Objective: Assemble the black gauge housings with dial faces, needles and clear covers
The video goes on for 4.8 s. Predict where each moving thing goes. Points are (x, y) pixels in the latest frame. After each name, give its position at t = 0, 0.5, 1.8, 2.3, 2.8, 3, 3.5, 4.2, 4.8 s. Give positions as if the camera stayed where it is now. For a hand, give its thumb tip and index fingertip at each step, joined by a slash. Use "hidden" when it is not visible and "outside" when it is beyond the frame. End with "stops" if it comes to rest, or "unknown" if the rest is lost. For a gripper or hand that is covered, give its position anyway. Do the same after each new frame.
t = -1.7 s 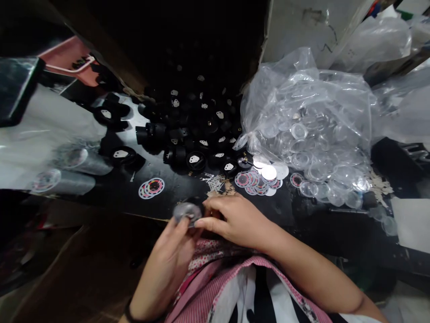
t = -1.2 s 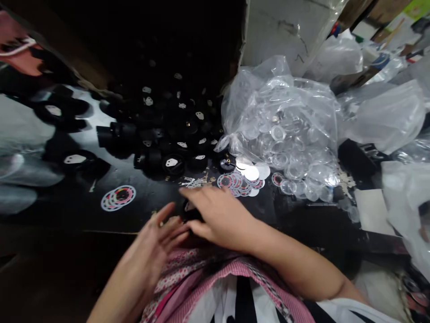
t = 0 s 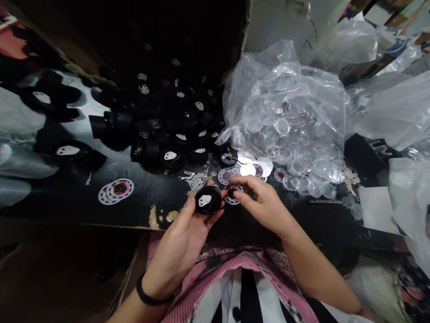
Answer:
black gauge housing: (208, 200) (221, 200) (170, 205) (164, 203) (200, 195) (204, 196) (206, 201) (239, 205) (237, 205)
printed dial face: (233, 194) (224, 202) (175, 203) (170, 201) (203, 195) (207, 197) (208, 205) (238, 204) (238, 205)
white gauge needle: hidden hidden hidden (196, 193) (205, 197) (210, 198) (222, 201) (238, 203) (236, 204)
thin metal rod tool: (325, 202) (325, 202) (325, 202) (325, 202) (325, 202) (325, 202) (325, 202) (284, 204) (254, 208)
left hand: (192, 189)/(209, 186) (217, 201)/(222, 189) (177, 202)/(180, 195) (171, 200)/(174, 193) (206, 196)/(204, 184) (209, 200)/(207, 186) (208, 208)/(204, 195) (229, 200)/(239, 203) (233, 202)/(237, 203)
right hand: (235, 193)/(228, 182) (226, 194)/(228, 192) (207, 186)/(209, 188) (197, 195)/(202, 196) (211, 197)/(211, 203) (215, 198)/(217, 204) (210, 206)/(218, 215) (302, 199)/(303, 201) (244, 223)/(246, 239)

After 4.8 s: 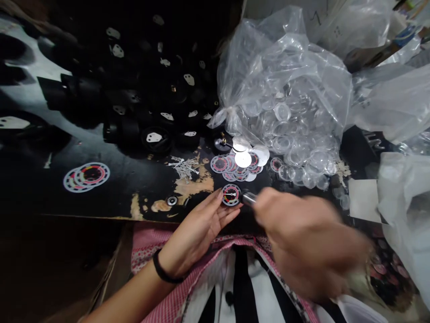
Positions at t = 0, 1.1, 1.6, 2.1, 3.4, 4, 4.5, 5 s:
black gauge housing: (231, 196) (222, 188) (217, 181) (222, 186) (195, 200) hidden hidden hidden
black gauge housing: (156, 140) (156, 140) (156, 140) (156, 140) (156, 140) (156, 140) (194, 188) (199, 189)
printed dial face: (231, 195) (224, 190) (218, 183) (223, 186) hidden hidden hidden hidden
white gauge needle: (230, 194) hidden (218, 183) (222, 186) hidden hidden hidden hidden
thin metal rod tool: (250, 198) (313, 189) stops
clear round cover: hidden hidden hidden (254, 130) (198, 197) hidden hidden hidden
left hand: (226, 192)/(230, 192) (222, 189)/(222, 176) (211, 183)/(213, 173) (217, 183)/(218, 178) (210, 206)/(211, 187) (164, 153)/(155, 124) (193, 190)/(194, 173) (189, 181)/(203, 178)
right hand: (240, 214)/(240, 231) (226, 191)/(228, 192) (240, 144)/(236, 150) (250, 127)/(253, 127) (186, 184)/(205, 194) (192, 193)/(192, 199) (200, 193)/(204, 192) (247, 162)/(247, 158)

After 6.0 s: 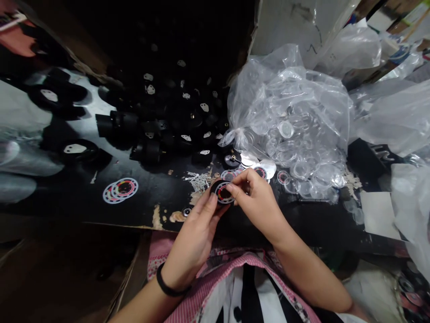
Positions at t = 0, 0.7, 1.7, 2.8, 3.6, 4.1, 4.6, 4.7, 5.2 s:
black gauge housing: (222, 192) (190, 205) (183, 194) (210, 197) (226, 200) (241, 209) (240, 208) (236, 207) (241, 208)
printed dial face: (225, 193) (189, 205) (182, 194) (211, 199) (226, 199) (241, 209) stops
white gauge needle: hidden hidden (206, 191) (213, 200) (226, 199) (240, 208) stops
thin metal rod tool: (318, 201) (318, 201) (318, 201) (318, 201) (318, 201) (249, 206) (285, 204) (290, 204) (311, 203)
left hand: (217, 191)/(222, 182) (190, 207)/(188, 196) (185, 193)/(187, 186) (214, 202)/(211, 192) (218, 196)/(227, 197) (236, 203)/(242, 205) (239, 206)/(242, 206) (240, 207)/(241, 207) (234, 202)/(240, 201)
right hand: (227, 185)/(232, 185) (213, 186)/(214, 187) (209, 187)/(212, 189) (217, 199)/(221, 207) (336, 191)/(328, 188) (257, 205)/(250, 218) (244, 217)/(248, 232) (243, 211)/(241, 228) (332, 200)/(324, 201)

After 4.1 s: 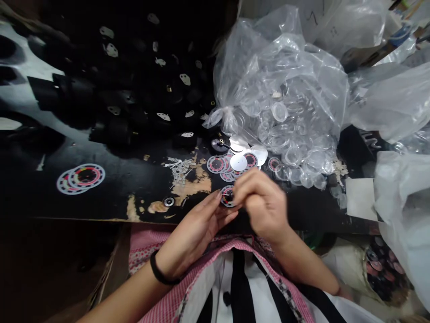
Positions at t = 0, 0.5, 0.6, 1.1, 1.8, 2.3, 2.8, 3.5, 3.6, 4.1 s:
black gauge housing: (228, 196) (227, 196) (223, 195) (229, 196) (218, 186) (214, 189) (209, 187) (186, 205) (93, 243) hidden
black gauge housing: hidden hidden hidden hidden hidden hidden (105, 128) (105, 128) (105, 128) (81, 127)
printed dial face: (228, 196) (227, 195) (228, 195) (229, 195) (218, 186) (214, 189) (210, 188) (186, 207) hidden hidden
white gauge needle: (228, 196) (228, 195) (228, 195) (228, 195) (220, 191) (213, 187) hidden hidden hidden hidden
thin metal rod tool: (236, 194) (276, 191) (282, 191) (300, 190) (309, 192) stops
clear round cover: hidden hidden hidden hidden hidden (276, 149) (211, 185) (187, 206) hidden hidden
left hand: (223, 191)/(230, 193) (227, 194)/(230, 193) (227, 195)/(229, 195) (221, 189)/(228, 189) (217, 183)/(220, 179) (218, 184)/(216, 179) (211, 181)/(216, 170) (182, 208)/(186, 189) (113, 236)/(112, 212) (96, 123)/(67, 100)
right hand: (245, 192)/(237, 207) (231, 206)/(234, 221) (229, 199)/(227, 217) (322, 186)/(314, 187) (223, 185)/(222, 187) (281, 148)/(274, 140) (219, 182)/(205, 169) (184, 169)/(198, 189) (197, 169)/(201, 184) (193, 191)/(196, 202)

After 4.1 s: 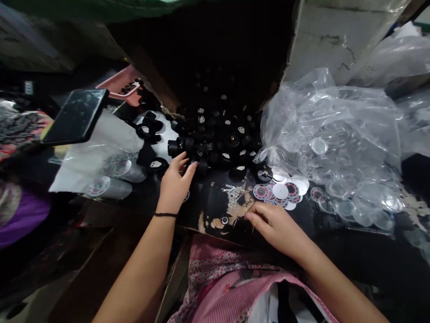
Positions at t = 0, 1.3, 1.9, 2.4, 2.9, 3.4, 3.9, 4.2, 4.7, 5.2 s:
black gauge housing: (189, 167) (256, 203) (261, 208) (229, 220) (217, 211) (227, 205) (250, 203) (252, 206) (251, 213) (277, 221)
printed dial face: hidden (264, 206) (263, 210) (228, 222) (218, 211) (227, 205) (250, 205) (254, 208) (265, 216) (275, 222)
white gauge needle: hidden hidden hidden hidden (240, 202) (245, 208) (252, 207) (254, 212) (265, 217) (274, 220)
thin metal rod tool: (368, 231) (368, 231) (368, 231) (368, 231) (368, 231) (368, 231) (368, 231) (368, 231) (368, 231) (350, 225)
left hand: (193, 163)/(182, 151) (247, 200)/(252, 193) (257, 212)/(258, 199) (232, 223)/(231, 212) (222, 210)/(223, 205) (228, 204)/(228, 195) (251, 207)/(248, 196) (256, 213)/(250, 200) (253, 220)/(247, 204) (267, 214)/(277, 219)
right hand: (247, 213)/(248, 223) (265, 199)/(268, 202) (264, 203)/(272, 206) (246, 208)/(243, 207) (240, 199)/(241, 201) (246, 205)/(250, 210) (256, 207)/(257, 212) (260, 211)/(263, 220) (252, 217)/(263, 232) (375, 224)/(367, 221)

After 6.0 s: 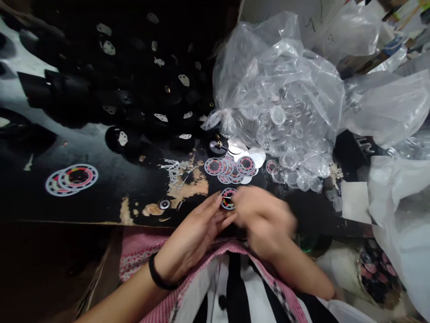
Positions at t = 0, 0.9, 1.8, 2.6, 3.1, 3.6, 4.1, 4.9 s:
black gauge housing: (228, 199) (224, 192) (217, 191) (220, 193) (19, 261) hidden hidden hidden
black gauge housing: (121, 139) (121, 139) (121, 139) (121, 139) (121, 139) (144, 164) (168, 190) (184, 183)
printed dial face: (228, 199) (225, 193) (219, 191) (221, 194) hidden hidden hidden hidden
printed dial face: hidden hidden hidden hidden hidden hidden (225, 160) (219, 182)
white gauge needle: (228, 199) (225, 194) (219, 191) hidden hidden hidden hidden hidden
clear round cover: hidden hidden (274, 142) (222, 192) hidden hidden hidden hidden
left hand: (224, 196)/(230, 195) (219, 188)/(223, 181) (210, 186)/(215, 183) (226, 194)/(226, 176) (82, 239)/(56, 210) unknown
right hand: (243, 215)/(242, 235) (247, 199)/(242, 195) (269, 137)/(267, 129) (226, 162)/(226, 182) (199, 176)/(199, 186) (219, 175)/(221, 169) (223, 164)/(221, 159) (227, 181)/(222, 169)

